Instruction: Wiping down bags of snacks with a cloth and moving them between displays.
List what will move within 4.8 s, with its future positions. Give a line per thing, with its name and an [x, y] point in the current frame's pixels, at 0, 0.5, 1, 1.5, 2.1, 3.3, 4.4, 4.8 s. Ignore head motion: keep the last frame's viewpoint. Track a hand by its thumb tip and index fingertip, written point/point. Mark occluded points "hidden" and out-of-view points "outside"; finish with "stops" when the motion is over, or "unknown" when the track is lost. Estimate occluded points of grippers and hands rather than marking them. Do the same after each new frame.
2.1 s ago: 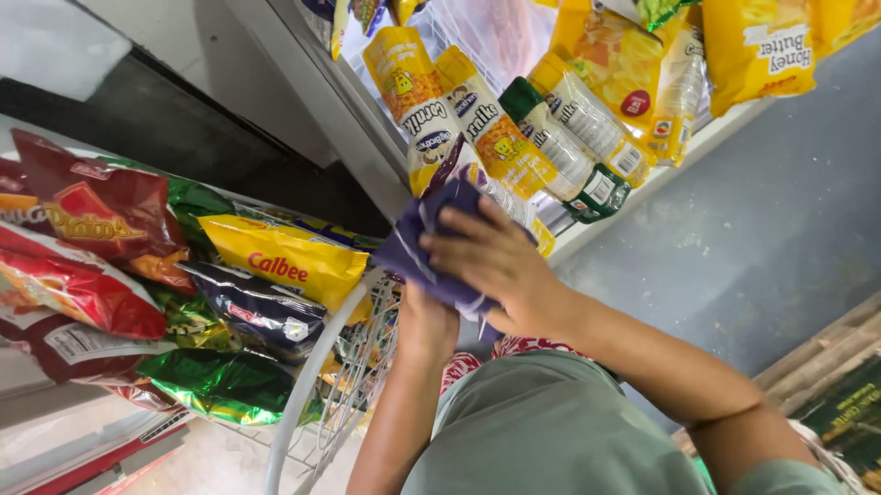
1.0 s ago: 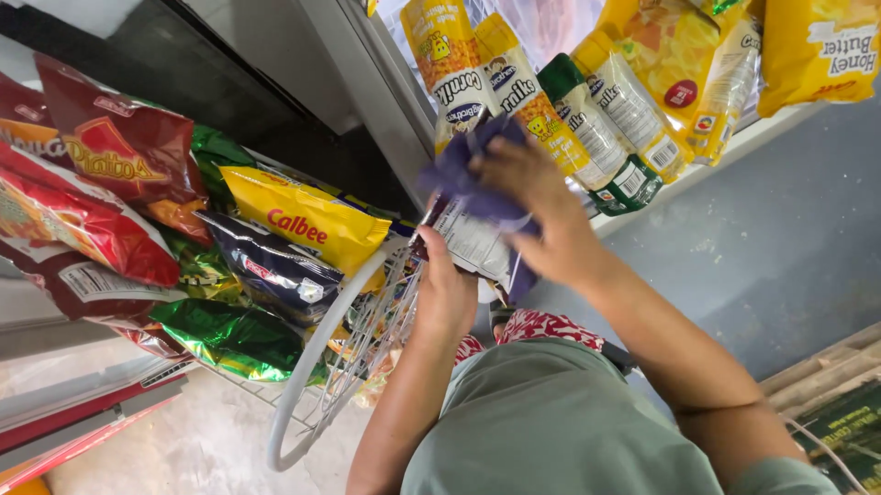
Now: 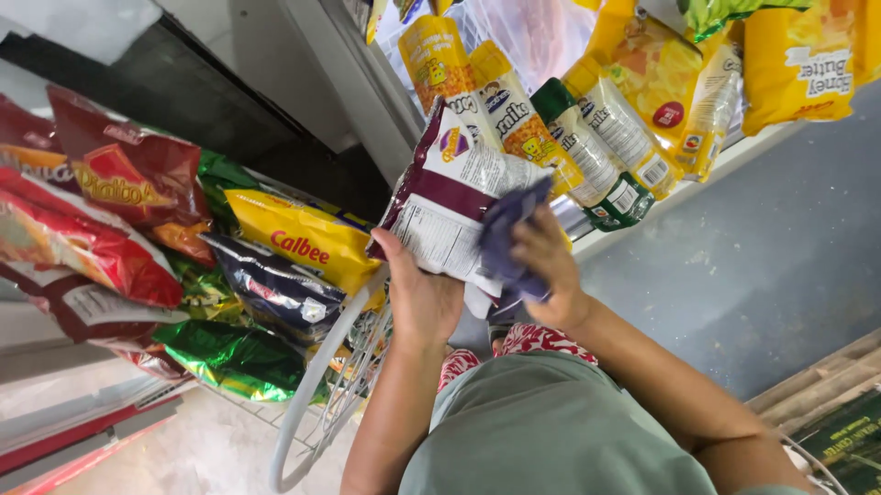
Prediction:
navy cloth with white stripes: [512, 241] [546, 190] [468, 258] [504, 160] [487, 258] [495, 254] [235, 401] [192, 424]
purple Piattos snack bag: [454, 199] [470, 206] [470, 179] [488, 232] [469, 184] [398, 281] [255, 419] [243, 427]
left hand: [370, 232]/[437, 195] [400, 233]/[444, 204] [395, 216]/[457, 207] [456, 204]/[490, 232] [398, 209]/[474, 206] [504, 418]/[403, 319] [323, 409]/[215, 406] [319, 419]/[212, 404]
right hand: [521, 310]/[499, 256] [534, 207]/[539, 166] [493, 307]/[461, 260] [499, 218]/[489, 164] [503, 323]/[483, 266] [490, 323]/[464, 197] [269, 416]/[240, 393] [228, 427]/[190, 404]

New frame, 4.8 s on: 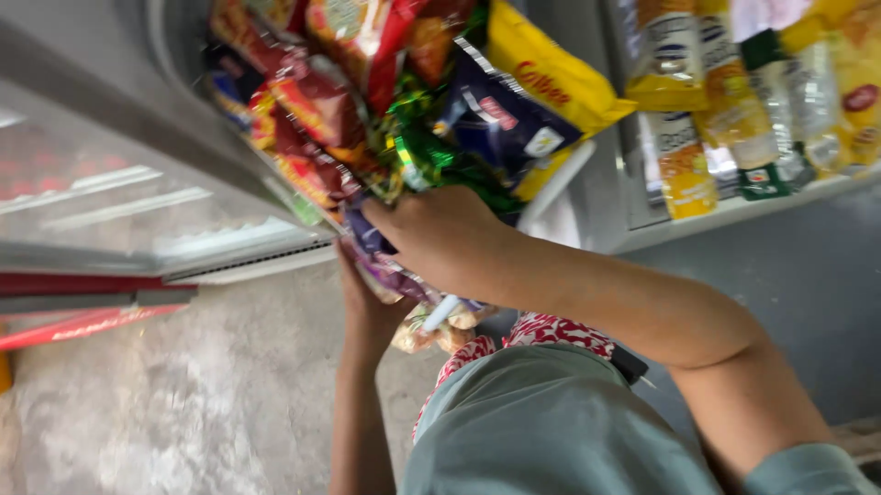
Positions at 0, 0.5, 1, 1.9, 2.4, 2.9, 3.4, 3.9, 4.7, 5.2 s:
navy cloth with white stripes: [372, 227] outside [719, 115] outside outside [724, 63] [805, 122] outside [701, 116] [668, 201]
purple Piattos snack bag: [385, 264] [358, 262] stops
large navy Piattos cheese bag: hidden hidden outside outside outside outside [737, 44] [631, 215] [615, 222] [601, 185]
left hand: [426, 297]/[337, 241] [595, 276]/[554, 175] outside outside outside outside [710, 31]/outside [579, 182]/[595, 182] [577, 198]/[544, 184] [577, 203]/[569, 182]
right hand: [400, 246]/[380, 206] [853, 3]/outside [720, 121]/[745, 80] outside outside [773, 7]/[726, 12] [763, 114]/[814, 62] [848, 158]/[875, 109] [705, 178]/[685, 134] [671, 264]/[650, 217]

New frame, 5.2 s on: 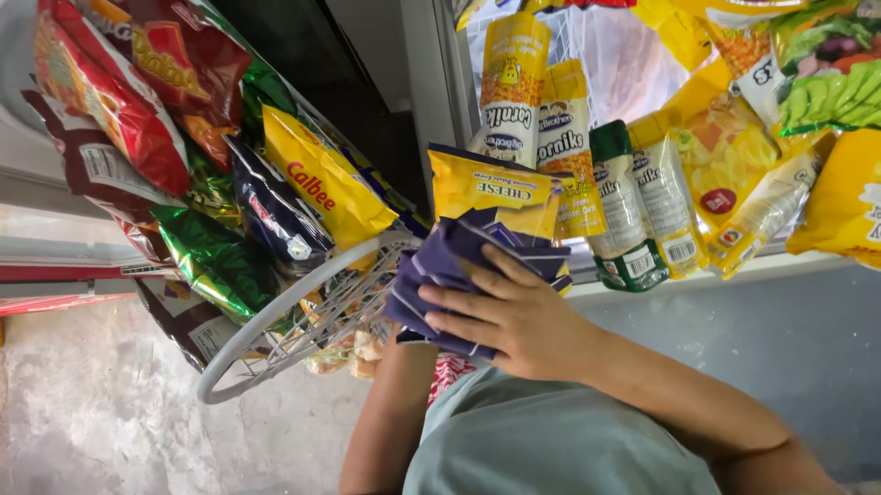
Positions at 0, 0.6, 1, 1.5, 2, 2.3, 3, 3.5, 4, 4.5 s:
navy cloth with white stripes: [461, 282] [652, 205] [668, 208] [523, 206] [521, 213] [510, 227] [476, 266] [512, 188] [480, 250] [523, 179]
large navy Piattos cheese bag: [489, 234] [551, 195] [487, 195] [509, 199] [505, 260] [498, 285] [492, 228] [503, 253] [482, 211] [501, 254]
left hand: [451, 254]/[459, 229] [402, 235]/[483, 208] [491, 226]/[461, 210] [505, 258]/[491, 228] [496, 283]/[483, 241] [478, 296]/[476, 259] [474, 270]/[482, 246] [479, 262]/[477, 232] [452, 265]/[466, 245] [466, 271]/[468, 235]
right hand: [465, 341]/[430, 301] [635, 187]/[621, 175] [644, 221]/[659, 212] [511, 257]/[516, 209] [517, 270]/[512, 223] [513, 285]/[501, 232] [492, 322]/[471, 275] [501, 246]/[494, 197] [476, 292]/[458, 247] [505, 244]/[500, 193]

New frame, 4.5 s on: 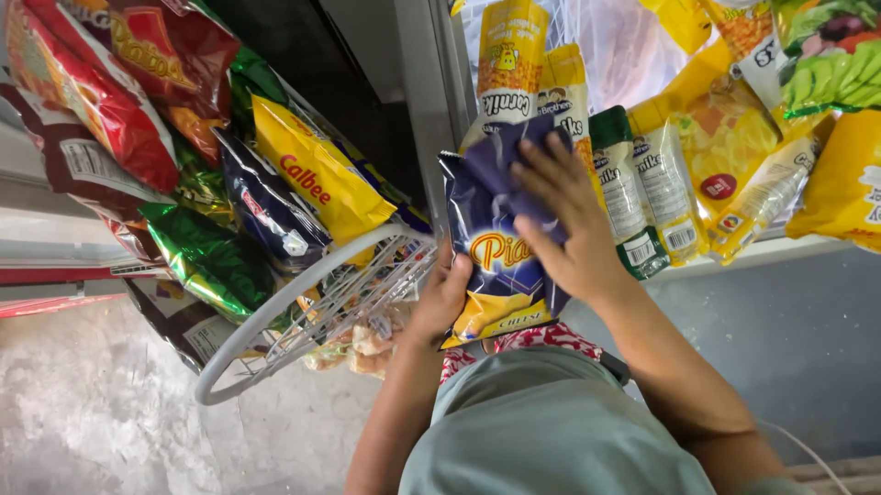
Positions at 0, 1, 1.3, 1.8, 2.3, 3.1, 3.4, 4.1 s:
navy cloth with white stripes: [520, 172] [469, 260] [486, 207] [474, 266] [508, 196] [478, 261] [492, 220] [627, 213]
large navy Piattos cheese bag: [498, 247] [482, 173] [484, 189] [475, 177] [499, 250] [487, 175] [485, 167] [555, 159]
left hand: [464, 266]/[465, 229] [465, 248]/[457, 219] [462, 224]/[452, 196] [453, 208]/[446, 180] [493, 256]/[478, 208] [452, 223]/[457, 197] [455, 224]/[453, 194] [514, 225]/[454, 158]
right hand: [503, 238]/[497, 186] [483, 320]/[455, 271] [493, 253]/[481, 205] [484, 330]/[458, 276] [511, 234]/[502, 182] [486, 307]/[461, 266] [486, 277]/[477, 221] [565, 227]/[603, 171]

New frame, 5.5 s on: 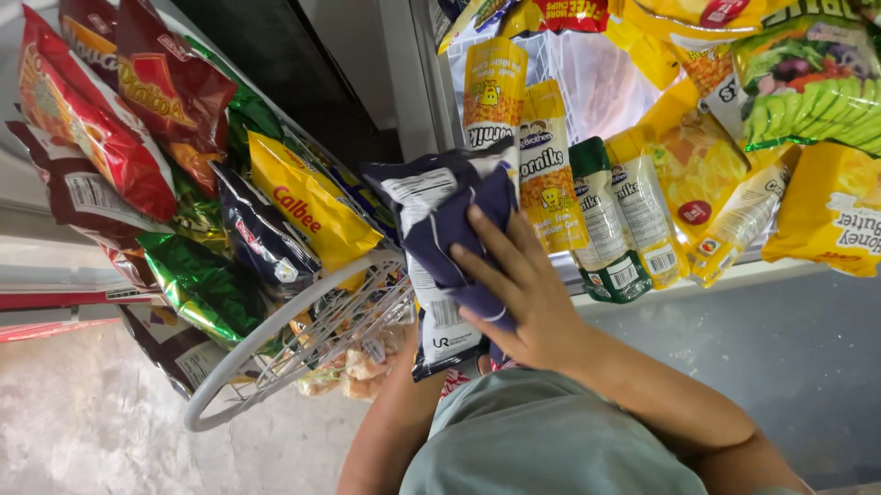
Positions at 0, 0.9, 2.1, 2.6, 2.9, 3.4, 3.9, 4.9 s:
navy cloth with white stripes: [471, 245] [597, 229] [327, 195] [314, 239] [366, 196] [485, 175] [404, 199] [385, 124]
large navy Piattos cheese bag: [447, 254] [524, 238] [187, 207] [181, 227] [208, 190] [332, 126] [262, 174] [195, 160]
left hand: [438, 231]/[478, 214] [514, 256]/[471, 191] [241, 242]/[159, 183] [215, 271]/[181, 221] [188, 267]/[144, 226] [274, 231]/[285, 207] [246, 252]/[261, 231] [254, 397]/[220, 343]
right hand: [466, 302]/[458, 237] [585, 218]/[574, 218] [301, 193]/[301, 123] [275, 202]/[287, 169] [345, 150]/[357, 115] [493, 87]/[497, 62] [386, 145]/[382, 104] [389, 96]/[411, 71]

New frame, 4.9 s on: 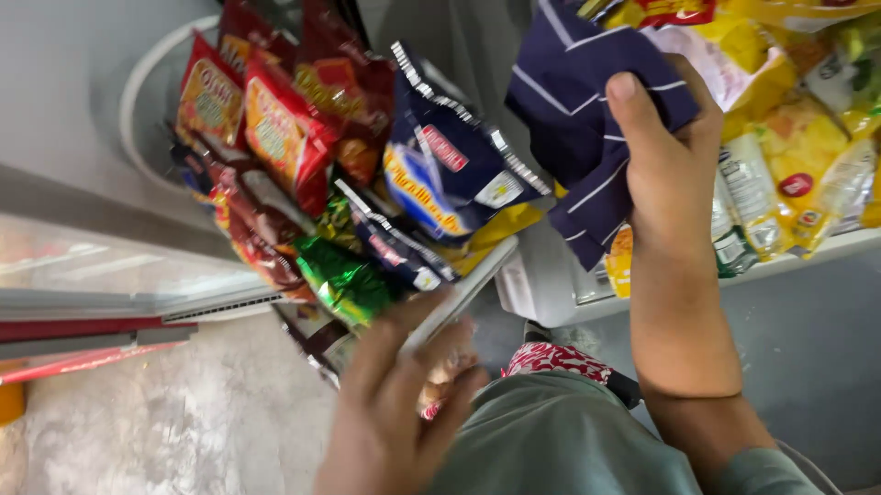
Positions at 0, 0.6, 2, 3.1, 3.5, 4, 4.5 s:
navy cloth with white stripes: [595, 117] [693, 172] [565, 212] [606, 170] [596, 175] [586, 222] [617, 170]
small navy snack bag with red label: [674, 10] outside [563, 182] [574, 245] [565, 234] [597, 203] [583, 248]
left hand: [491, 367]/[469, 312] [657, 63]/[658, 5] [502, 222]/[544, 233] [519, 227]/[563, 244] [493, 230]/[543, 209] [506, 226]/[558, 224] [506, 233]/[562, 221]
right hand: [621, 89]/[625, 69] [684, 145]/[693, 134] [560, 264]/[550, 220] [591, 232]/[581, 188] [581, 242]/[575, 193] [607, 286]/[573, 236] [607, 236]/[598, 188]

